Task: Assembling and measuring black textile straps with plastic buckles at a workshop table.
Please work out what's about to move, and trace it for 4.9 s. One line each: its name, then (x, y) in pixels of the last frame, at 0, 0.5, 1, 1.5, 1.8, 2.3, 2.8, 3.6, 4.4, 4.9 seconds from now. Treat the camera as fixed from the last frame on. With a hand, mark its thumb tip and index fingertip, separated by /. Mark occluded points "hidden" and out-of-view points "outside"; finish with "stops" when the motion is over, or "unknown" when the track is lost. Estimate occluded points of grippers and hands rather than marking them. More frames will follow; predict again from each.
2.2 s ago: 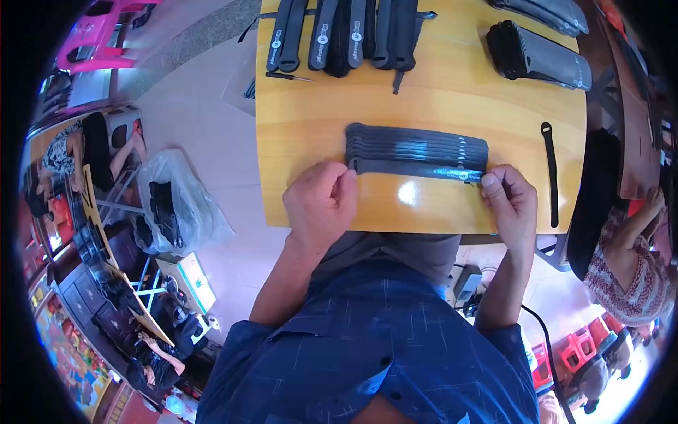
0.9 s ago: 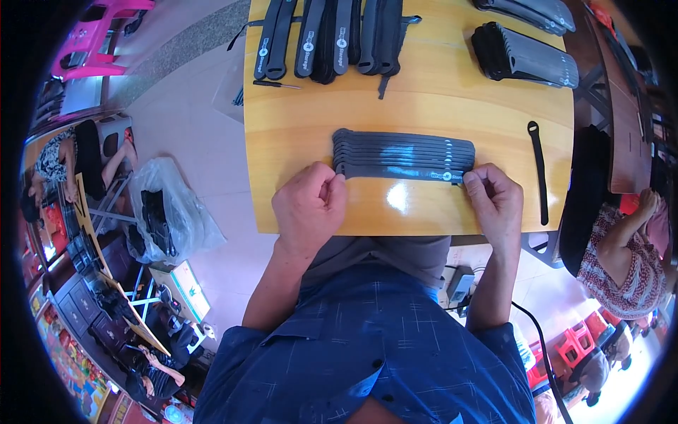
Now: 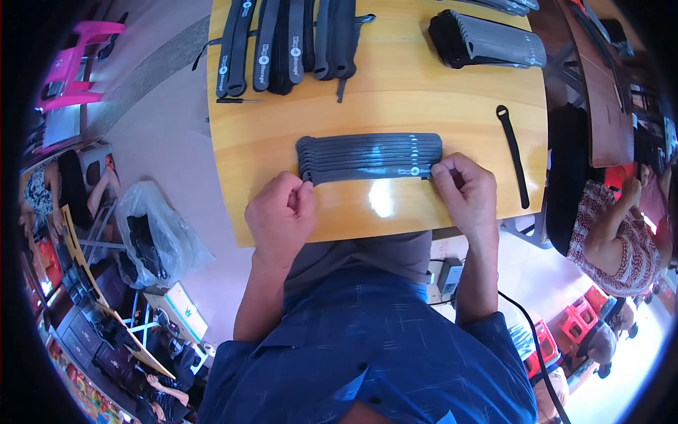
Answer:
left hand: (304, 185)/(298, 196) (304, 181)/(298, 192) (308, 174)/(300, 183) (308, 165)/(298, 169) (308, 164)/(297, 165) (379, 204)/(361, 143) (334, 212)/(312, 149) (335, 201)/(313, 144) (432, 325)/(438, 318) (360, 344)/(366, 331)
right hand: (437, 168)/(440, 176) (434, 164)/(438, 171) (433, 156)/(439, 163) (439, 152)/(452, 145) (367, 192)/(376, 157) (365, 199)/(376, 153) unknown

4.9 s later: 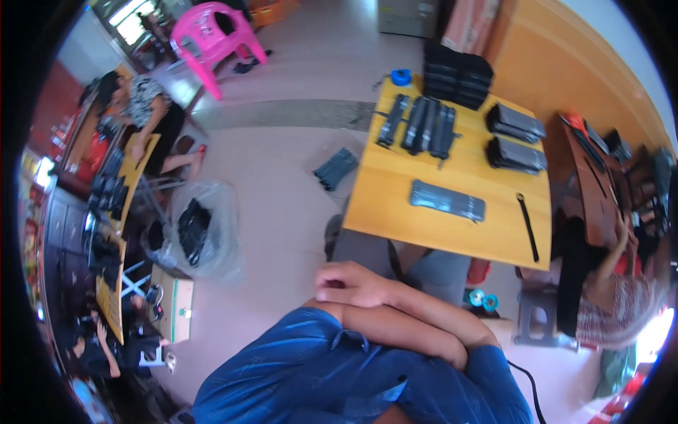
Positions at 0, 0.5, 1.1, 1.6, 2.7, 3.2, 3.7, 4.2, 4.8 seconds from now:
black strap with white logo: (529, 226) (529, 226) (529, 226) (528, 216) (444, 229) (447, 217) stops
left hand: (396, 355)/(402, 350) (408, 354)/(409, 352) (455, 356)/(458, 355) (450, 325)/(458, 322) (402, 218)/(401, 222) (404, 211)/(400, 213) stops
right hand: (319, 297)/(325, 295) (333, 310)/(342, 305) (522, 210)/(530, 208) (527, 209)/(529, 211) (479, 243)/(478, 241) (487, 227)/(487, 228) (485, 229)/(485, 229) stops

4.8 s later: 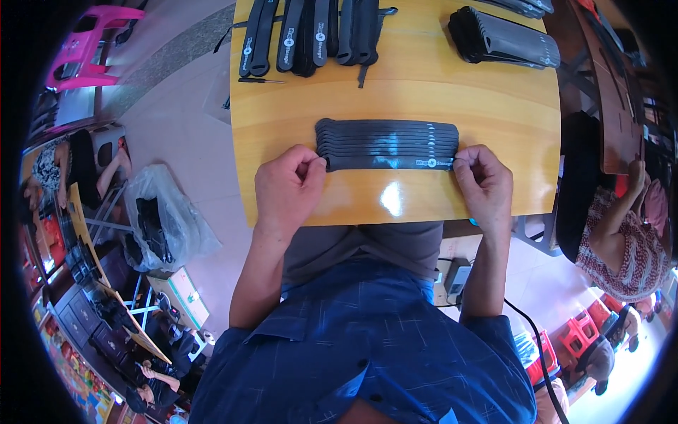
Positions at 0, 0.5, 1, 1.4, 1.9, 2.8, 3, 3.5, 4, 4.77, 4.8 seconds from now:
blue tape measure: outside outside outside outside outside outside outside outside outside (162, 46) (157, 74)
left hand: (320, 161)/(315, 167) (319, 161)/(314, 168) (318, 161)/(313, 168) (322, 157)/(316, 163) (326, 149)/(322, 148) (384, 107)/(392, 88) (379, 104)/(379, 92) (307, 32)/(320, 33) outside (136, 46)/(163, 28) (130, 78)/(163, 47)
right hand: (457, 162)/(459, 162) (457, 161)/(458, 162) (457, 160)/(459, 161) (459, 157)/(462, 159) (458, 133)/(467, 110) (433, 91)/(431, 74) (430, 91)/(426, 76) (411, 97)/(411, 81) (415, 112)/(418, 98) (402, 112)/(410, 96) (410, 112)/(417, 96)

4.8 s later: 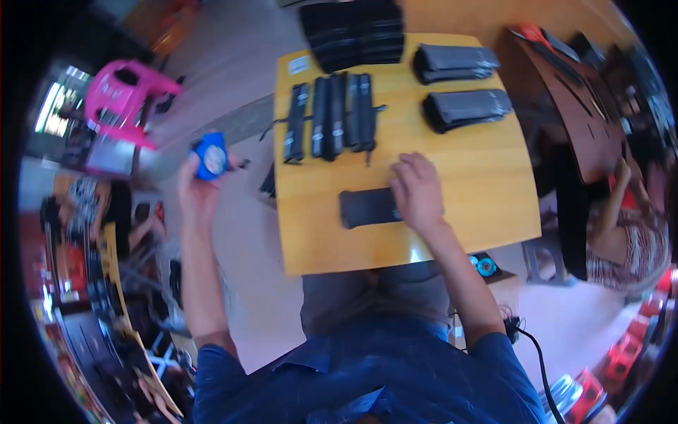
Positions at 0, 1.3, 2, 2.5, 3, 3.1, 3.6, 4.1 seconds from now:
blue tape measure: (211, 157) (353, 304) (349, 302) (353, 301) (351, 302) (352, 302) (355, 306) (271, 231)
left hand: (192, 155)/(212, 138) (349, 294)/(364, 276) (334, 280)/(371, 280) (338, 280)/(369, 279) (338, 281)/(369, 279) (338, 280)/(368, 278) (335, 287)/(374, 279) (282, 224)/(278, 202)
right hand: (395, 181)/(397, 168) (359, 187)/(359, 193) (357, 190)/(359, 188) (360, 187)/(362, 185) (358, 188)/(360, 186) (358, 187)/(361, 185) (360, 191)/(365, 191) (371, 178)/(362, 190)

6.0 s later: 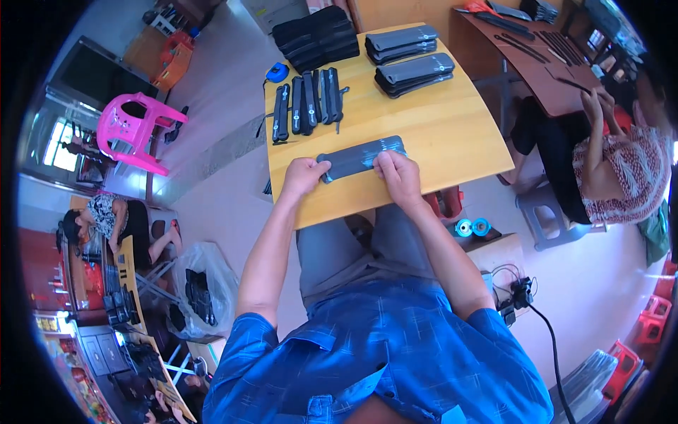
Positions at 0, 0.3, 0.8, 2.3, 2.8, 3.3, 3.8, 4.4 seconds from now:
left hand: (330, 163)/(318, 177) (327, 159)/(316, 174) (364, 109)/(356, 93) (403, 71)/(398, 66) (403, 84)/(399, 67) (406, 85)/(402, 66) (327, 132)/(312, 141) (338, 164)/(328, 177)
right hand: (381, 154)/(376, 165) (376, 151)/(373, 159) (399, 144)/(398, 144) (397, 148)/(393, 148) (397, 147)/(393, 149) (399, 149)/(395, 149) (399, 148)/(398, 147) (376, 154)/(375, 152)

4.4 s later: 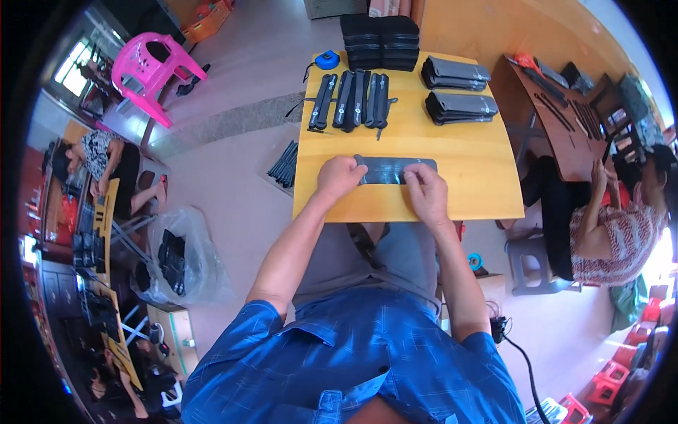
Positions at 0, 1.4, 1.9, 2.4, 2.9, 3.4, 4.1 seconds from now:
sheet of overlapping black straps: (393, 171) (432, 170) (467, 124) (467, 101) (464, 110) stops
left hand: (366, 170)/(352, 180) (411, 137)/(404, 137) (431, 111)/(419, 119) (443, 87)/(435, 85) (441, 98)/(433, 95) (442, 100)/(434, 97) (440, 98)/(444, 96)
right hand: (410, 173)/(409, 171) (461, 198)/(456, 191) (503, 129)/(502, 130) (498, 102)/(503, 100) (493, 110)/(498, 108) (488, 108)/(497, 110) (493, 104)/(498, 102)

